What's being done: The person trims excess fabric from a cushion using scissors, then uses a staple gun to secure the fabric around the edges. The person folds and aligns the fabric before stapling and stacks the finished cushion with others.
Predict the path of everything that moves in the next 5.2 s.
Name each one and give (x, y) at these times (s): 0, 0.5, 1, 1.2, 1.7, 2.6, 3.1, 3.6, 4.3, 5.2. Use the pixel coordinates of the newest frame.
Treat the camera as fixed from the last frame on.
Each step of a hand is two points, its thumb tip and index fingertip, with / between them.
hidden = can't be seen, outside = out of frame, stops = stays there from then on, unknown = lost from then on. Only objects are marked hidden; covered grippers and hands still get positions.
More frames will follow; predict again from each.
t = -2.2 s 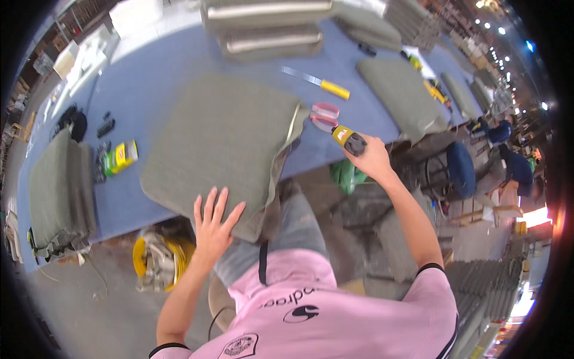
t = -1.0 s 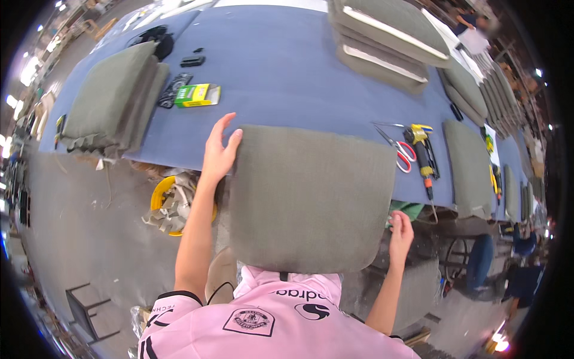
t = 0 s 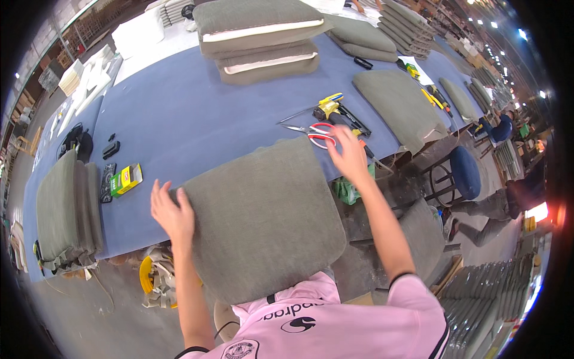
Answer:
grey-green upholstered seat cushion: (262, 215) (259, 214) (262, 217) (258, 216) (262, 219) (257, 199) (67, 26) (47, 198) stops
long yellow-handled screwdriver: (321, 102) (324, 103) (320, 88) (307, 85) (307, 104) hidden hidden (287, 146) stops
left hand: (181, 191)/(170, 181) (275, 198)/(269, 178) (275, 198)/(270, 177) (274, 198)/(269, 178) (275, 199)/(273, 180) (184, 241)/(182, 232) (112, 302)/(101, 277) (108, 277)/(83, 268) (68, 227)/(58, 220) unknown
right hand: (329, 142)/(332, 135) (338, 107)/(330, 97) (306, 89)/(307, 90) (299, 84)/(300, 88) (317, 110)/(320, 101) (339, 185)/(331, 178) (92, 58)/(104, 23) (206, 260)/(204, 259) (292, 176)/(291, 176) (287, 181)/(286, 180)

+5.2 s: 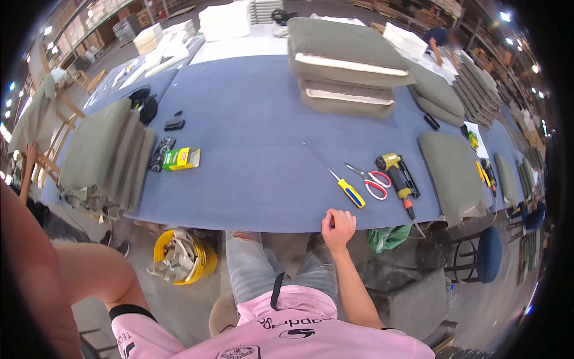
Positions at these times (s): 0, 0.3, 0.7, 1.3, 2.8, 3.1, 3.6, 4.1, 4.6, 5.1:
grey-green cushion with exposed white foam edge: (345, 49) (345, 49) (345, 49) (345, 49) (372, 29) (300, 130) (293, 142) (269, 183) (271, 200) (282, 201)
long yellow-handled screwdriver: (342, 183) (342, 183) (342, 183) (342, 183) (342, 183) (342, 183) (358, 189) (374, 195) (389, 200) (331, 250)
right hand: (328, 214)/(328, 213) (325, 217)/(325, 216) (329, 215)/(329, 215) (325, 217)/(325, 216) (490, 38)/(476, 40) (407, 116)/(382, 111) (392, 159)/(363, 149) (362, 200)/(369, 189) (397, 216)/(396, 213) (352, 263)/(346, 242)

